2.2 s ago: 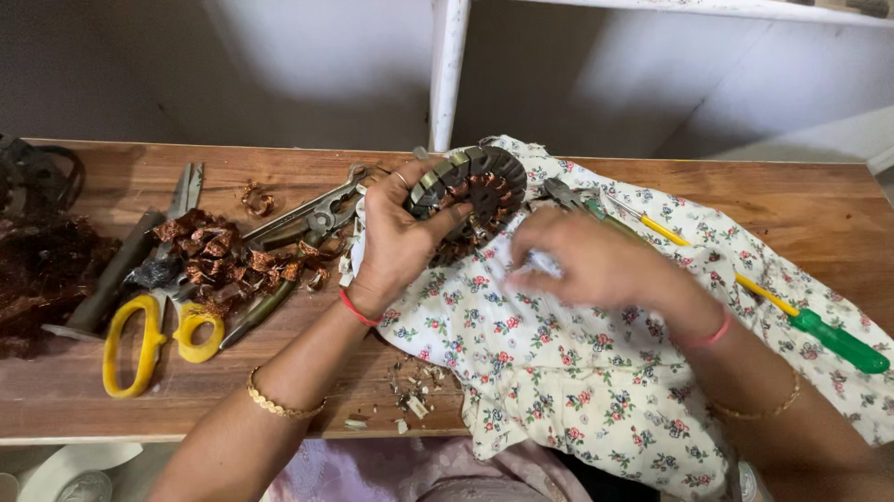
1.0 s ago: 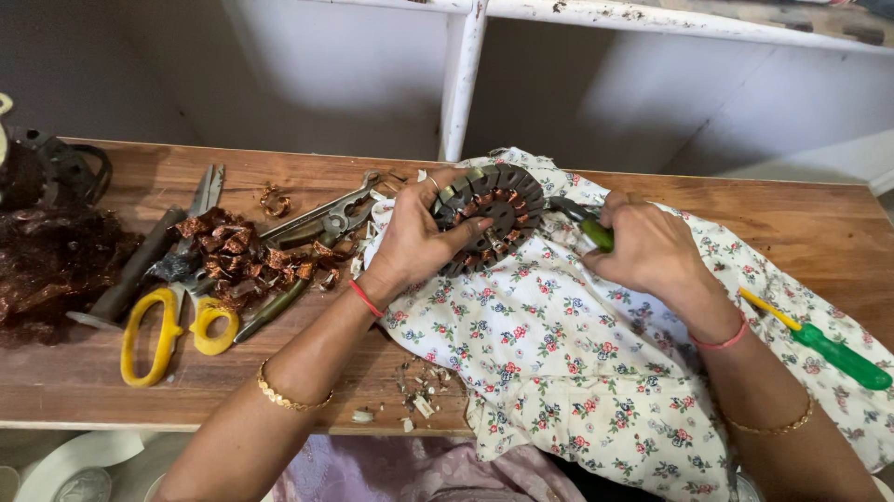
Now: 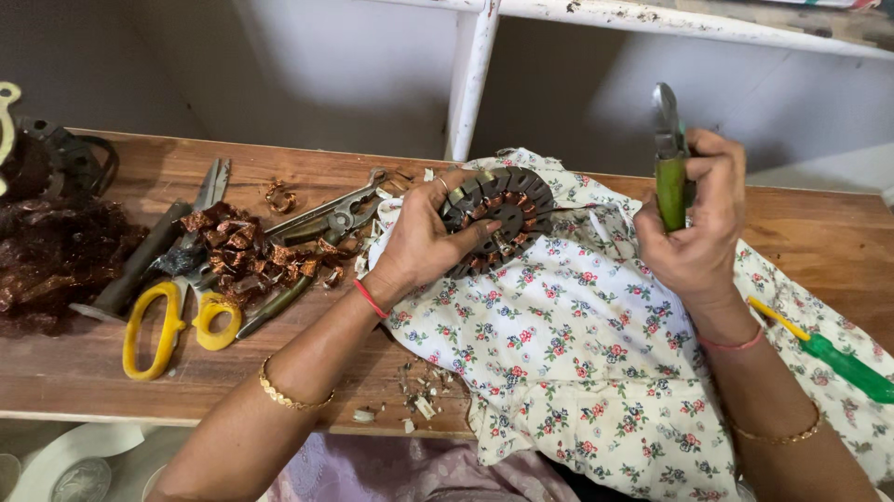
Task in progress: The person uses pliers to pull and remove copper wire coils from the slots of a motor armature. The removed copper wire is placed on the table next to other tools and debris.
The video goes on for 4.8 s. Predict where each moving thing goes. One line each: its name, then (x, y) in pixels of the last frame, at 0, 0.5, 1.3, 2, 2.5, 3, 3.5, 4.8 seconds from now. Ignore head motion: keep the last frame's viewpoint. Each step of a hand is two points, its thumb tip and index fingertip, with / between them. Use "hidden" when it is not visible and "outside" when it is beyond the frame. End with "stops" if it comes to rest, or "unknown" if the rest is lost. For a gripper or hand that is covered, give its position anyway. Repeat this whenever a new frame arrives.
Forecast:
green-handled cutting pliers: (670, 160) (589, 200) (556, 241) (550, 241) (544, 236) (543, 236) (541, 242) (558, 231)
right hand: (654, 195)/(673, 177) (598, 232)/(604, 211) (599, 298)/(561, 278) (595, 294)/(554, 272) (582, 282)/(547, 267) (575, 282)/(548, 272) (566, 291)/(550, 281) (595, 288)/(556, 269)

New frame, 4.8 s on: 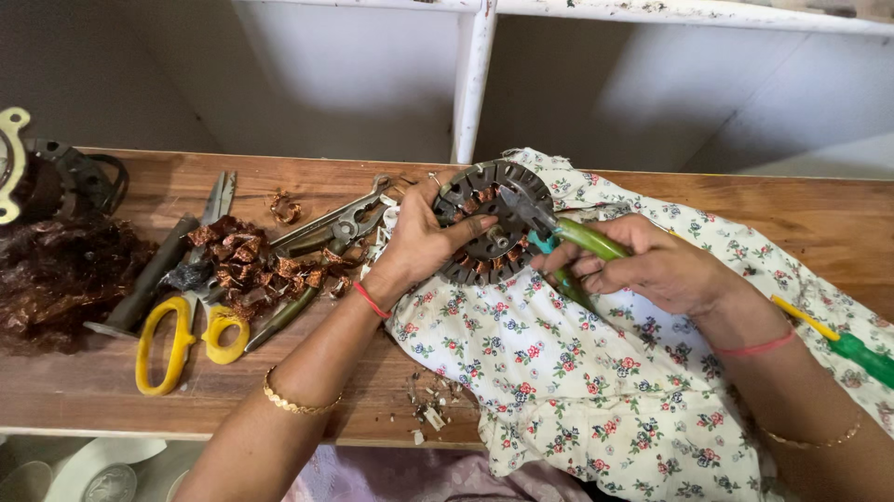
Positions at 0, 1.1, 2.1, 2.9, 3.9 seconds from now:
green-handled cutting pliers: (559, 234) (543, 243) (540, 251) (533, 251) (544, 244)
left hand: (490, 224)/(483, 182) (489, 226)/(484, 185) (491, 228)/(485, 158) (490, 224)/(467, 150) (496, 224)/(489, 165)
right hand: (598, 291)/(558, 272) (586, 287)/(544, 277) (574, 298)/(563, 286) (560, 305)/(548, 283) (569, 284)/(550, 258)

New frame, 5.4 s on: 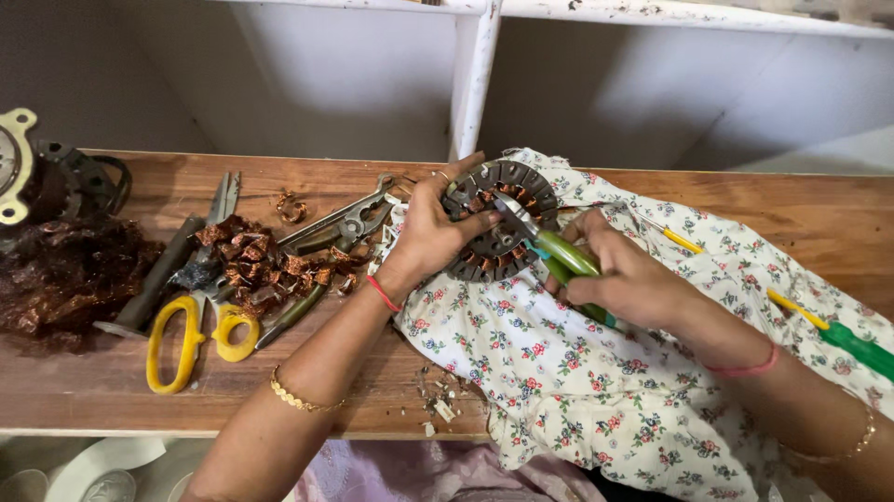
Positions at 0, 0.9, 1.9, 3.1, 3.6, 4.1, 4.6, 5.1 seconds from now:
round motor armature with copper coils: (499, 219) (541, 235) (533, 263) (500, 244) (498, 227) (502, 237) (510, 244) (514, 248)
green-handled cutting pliers: (546, 245) (577, 194) (550, 179) (519, 185) (576, 142) (603, 221) (608, 249) (614, 240)
left hand: (496, 219)/(485, 156) (535, 274)/(492, 167) (525, 269)/(535, 206) (492, 220)/(504, 194) (481, 205)/(485, 181) (468, 235)/(481, 202) (487, 248)/(495, 214) (488, 257)/(492, 220)
right hand: (568, 291)/(557, 254) (587, 200)/(570, 211) (567, 216)/(541, 195) (534, 205)/(509, 199) (566, 203)/(564, 175) (665, 263)/(653, 234) (712, 308)/(662, 255) (725, 287)/(670, 245)

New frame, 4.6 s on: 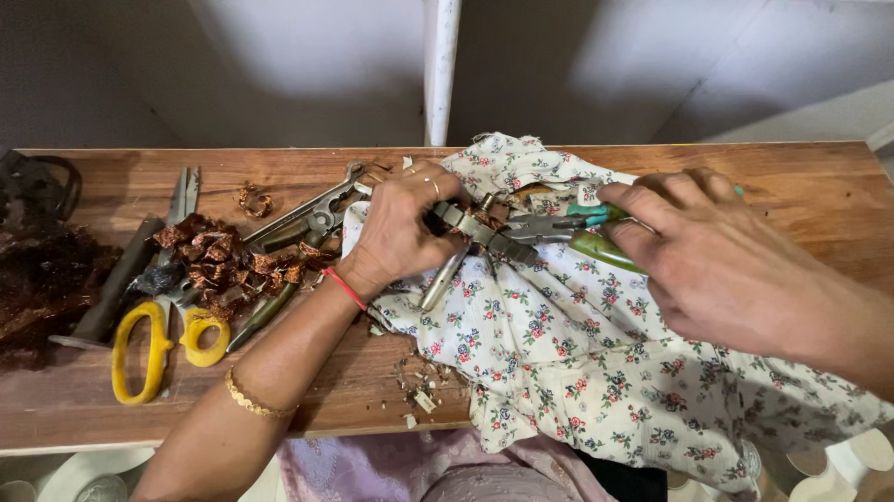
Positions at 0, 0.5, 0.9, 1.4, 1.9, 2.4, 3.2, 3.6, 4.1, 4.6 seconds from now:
green-handled cutting pliers: (576, 230) (580, 221) (566, 233) (556, 256) (597, 222) (572, 224) (553, 247) (543, 262) (562, 219) (561, 229)
left hand: (455, 236)/(460, 201) (456, 245)/(458, 207) (450, 236)/(455, 205) (451, 227)/(448, 203) (457, 230)/(453, 202) (451, 233)/(453, 204) (450, 221)/(441, 198) (452, 218)/(443, 200) (440, 221)/(444, 195) (444, 231)/(451, 204)
right hand: (678, 284)/(629, 233) (688, 263)/(636, 224) (674, 263)/(642, 234) (628, 317)/(609, 285) (686, 270)/(635, 225) (670, 279)/(632, 237) (608, 295)/(582, 248) (588, 317)/(582, 285) (648, 277)/(595, 223) (658, 268)/(659, 249)

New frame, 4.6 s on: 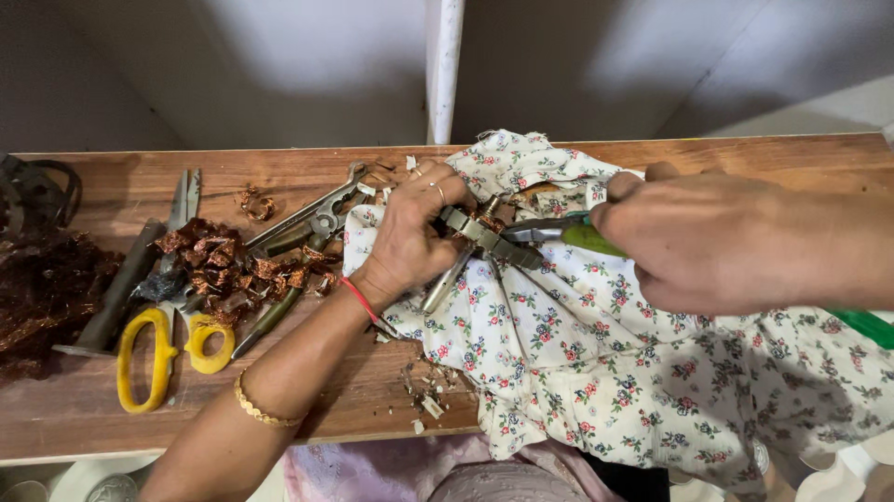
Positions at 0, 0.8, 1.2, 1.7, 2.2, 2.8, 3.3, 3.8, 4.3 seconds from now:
green-handled cutting pliers: (573, 230) (563, 245) (556, 262) (562, 252) (587, 192) (555, 187) (557, 237) (553, 260) (574, 229)
left hand: (452, 234)/(459, 206) (447, 227)/(453, 201) (435, 220)/(445, 197) (452, 218)/(451, 201) (437, 220)/(447, 200) (426, 225)/(444, 196) (432, 221)/(444, 196) (447, 221)/(443, 199) (428, 225)/(449, 197)
right hand: (674, 270)/(675, 250) (620, 286)/(588, 241) (589, 313)/(590, 279) (593, 300)/(587, 285) (671, 214)/(633, 188) (602, 204)/(602, 150) (606, 282)/(592, 263) (591, 318)/(575, 300) (647, 272)/(626, 234)

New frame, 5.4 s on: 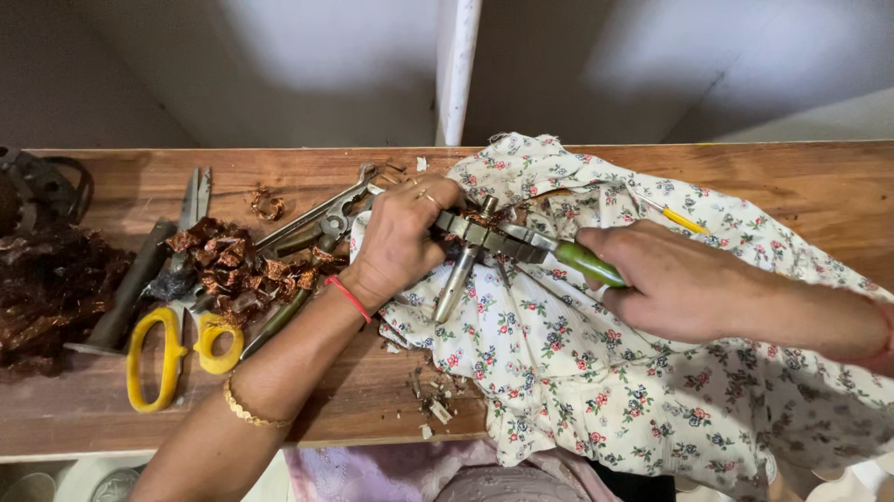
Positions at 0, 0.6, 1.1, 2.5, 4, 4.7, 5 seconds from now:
round motor armature with copper coils: (483, 234) (483, 240) (473, 231) (479, 238) (494, 200) (451, 194) (443, 204)
green-handled cutting pliers: (564, 252) (572, 265) (591, 247) (564, 252) (532, 280) (578, 300) (589, 292)
left hand: (453, 219)/(454, 202) (458, 220)/(462, 202) (458, 220)/(452, 207) (452, 221)/(455, 205) (522, 231)/(481, 167) (484, 211)/(429, 154) (428, 187)/(413, 157)
right hand: (618, 291)/(590, 263) (614, 324)/(600, 299) (630, 301)/(588, 269) (619, 297)/(602, 269) (543, 332)/(537, 318) (625, 352)/(621, 339) (642, 338)/(635, 331)

